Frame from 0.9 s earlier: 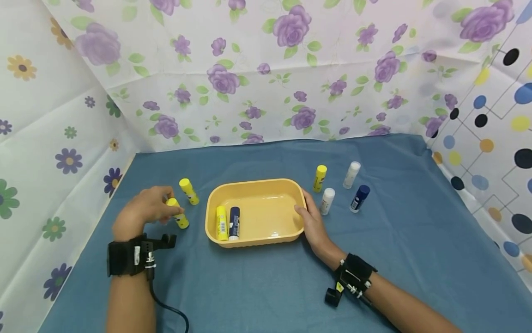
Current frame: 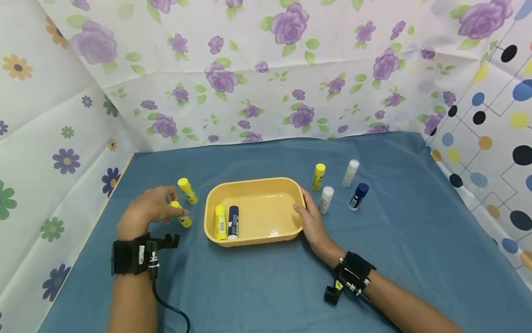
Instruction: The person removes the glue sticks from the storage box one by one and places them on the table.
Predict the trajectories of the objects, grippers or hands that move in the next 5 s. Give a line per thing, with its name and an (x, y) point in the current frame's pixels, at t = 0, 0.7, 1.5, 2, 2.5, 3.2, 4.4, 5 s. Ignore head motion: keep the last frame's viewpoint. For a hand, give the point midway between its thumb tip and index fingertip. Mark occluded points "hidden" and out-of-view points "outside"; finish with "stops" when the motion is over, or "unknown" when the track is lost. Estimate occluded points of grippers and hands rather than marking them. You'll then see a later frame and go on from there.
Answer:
dark blue glue stick: (233, 222) (233, 222) (233, 222) (233, 222) (238, 227) (240, 220) (258, 233) (258, 232)
left hand: (184, 209) (187, 202) (225, 196) (236, 217) (237, 229) (242, 226) (257, 225) (251, 232)

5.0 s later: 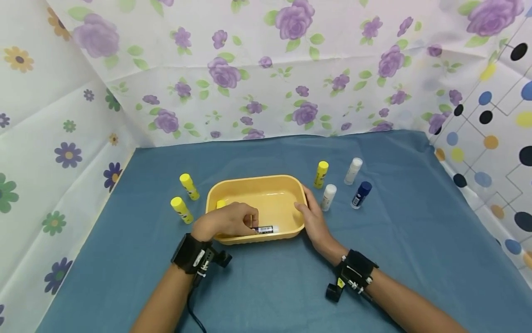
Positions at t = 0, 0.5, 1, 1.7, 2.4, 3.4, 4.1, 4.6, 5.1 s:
dark blue glue stick: (260, 229) (255, 219) (239, 208) (211, 178) (163, 167) (163, 185) stops
left hand: (253, 230) (248, 219) (242, 204) (213, 175) (163, 160) (165, 180) (165, 181) (159, 176) (187, 170)

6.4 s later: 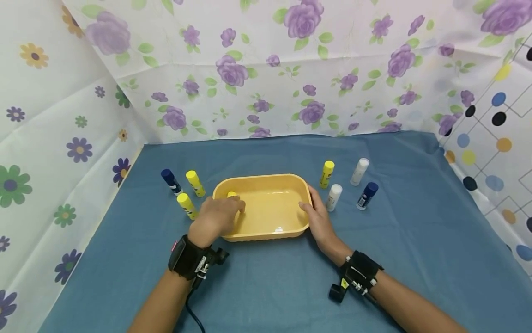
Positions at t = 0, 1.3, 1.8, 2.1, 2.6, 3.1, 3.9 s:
yellow glue stick: (232, 199) (241, 212) (247, 209) (243, 206) (227, 193) (202, 177) (148, 196)
left hand: (236, 216) (233, 209) (239, 209) (237, 205) (227, 191) (197, 175) (147, 190)

